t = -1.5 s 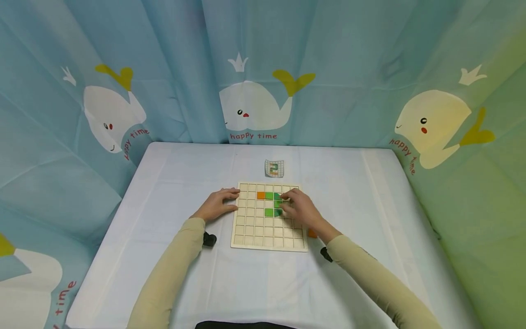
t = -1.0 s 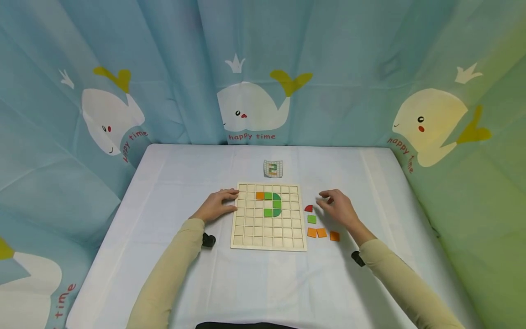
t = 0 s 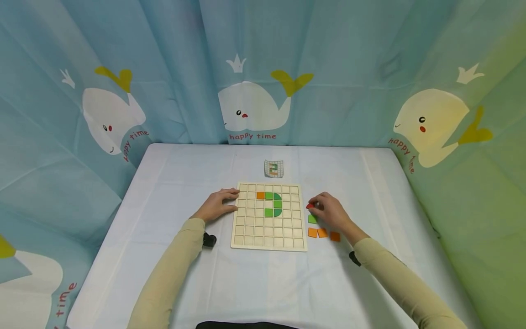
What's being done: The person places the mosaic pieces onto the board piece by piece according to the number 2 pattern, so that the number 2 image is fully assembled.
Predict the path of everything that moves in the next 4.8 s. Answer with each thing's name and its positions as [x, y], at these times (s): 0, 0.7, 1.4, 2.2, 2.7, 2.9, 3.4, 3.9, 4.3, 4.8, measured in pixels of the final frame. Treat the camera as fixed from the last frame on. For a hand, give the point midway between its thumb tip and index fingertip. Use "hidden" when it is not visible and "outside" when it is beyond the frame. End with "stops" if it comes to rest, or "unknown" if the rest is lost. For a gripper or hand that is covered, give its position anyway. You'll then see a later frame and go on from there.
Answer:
red quarter-circle tile: [310, 206] [269, 208] [258, 212] stops
light green square tile: [311, 219] [311, 219] [311, 219] [311, 219] [311, 219] [311, 219] [311, 219] [312, 220] [307, 214] [274, 218]
right hand: [320, 207] [279, 209] [267, 214] [269, 213] [316, 199] [329, 207] [327, 223] [324, 222] [319, 216] [284, 220]

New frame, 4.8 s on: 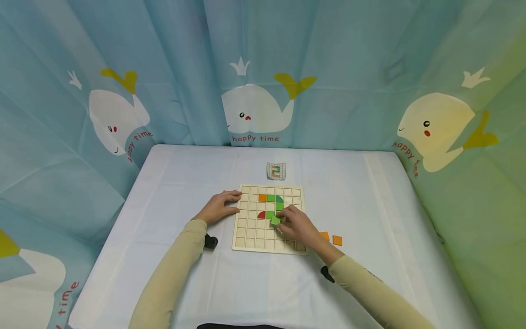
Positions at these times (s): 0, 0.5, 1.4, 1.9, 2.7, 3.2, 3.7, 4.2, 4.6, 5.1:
light green square tile: [275, 220] [260, 226] [258, 228] [259, 223] [257, 227] [257, 226] [266, 229] [258, 225] stops
right hand: [286, 222] [270, 227] [269, 229] [269, 225] [267, 228] [268, 228] [276, 231] [269, 227] [272, 225] [273, 224]

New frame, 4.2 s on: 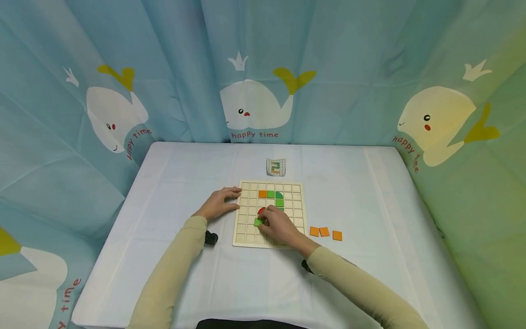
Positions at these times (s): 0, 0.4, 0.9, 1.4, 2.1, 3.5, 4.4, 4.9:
orange square tile: [314, 231] [314, 231] [314, 231] [314, 231] [314, 231] [309, 222] [268, 230] [259, 231]
right hand: [269, 224] [272, 222] [273, 220] [271, 220] [315, 220] [320, 223] [279, 230] [269, 232]

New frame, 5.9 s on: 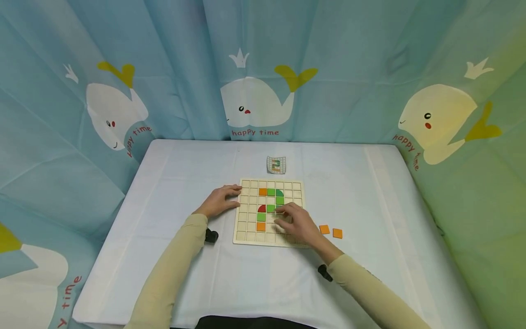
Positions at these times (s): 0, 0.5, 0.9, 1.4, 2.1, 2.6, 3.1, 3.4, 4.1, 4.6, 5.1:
orange square tile: [324, 229] [324, 229] [324, 229] [324, 229] [324, 228] [322, 214] [309, 199] [297, 196] [273, 225] stops
right hand: [286, 217] [330, 205] [343, 213] [341, 225] [336, 228] [334, 217] [321, 201] [309, 197] [282, 226] stops

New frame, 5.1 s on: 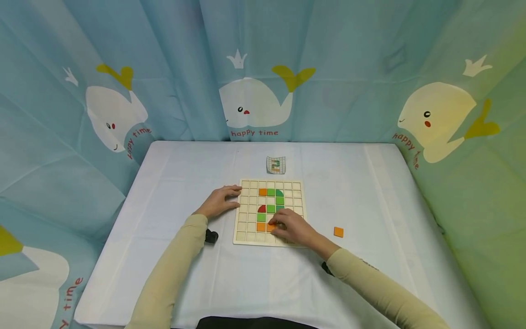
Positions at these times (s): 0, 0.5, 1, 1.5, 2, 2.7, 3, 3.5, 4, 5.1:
orange square tile: [339, 232] [339, 232] [339, 232] [339, 232] [338, 231] [339, 229] [339, 227] [336, 218] [318, 211] [280, 226]
right hand: [281, 229] [315, 202] [347, 211] [345, 223] [344, 227] [349, 231] [347, 227] [344, 218] [327, 213] [288, 228]

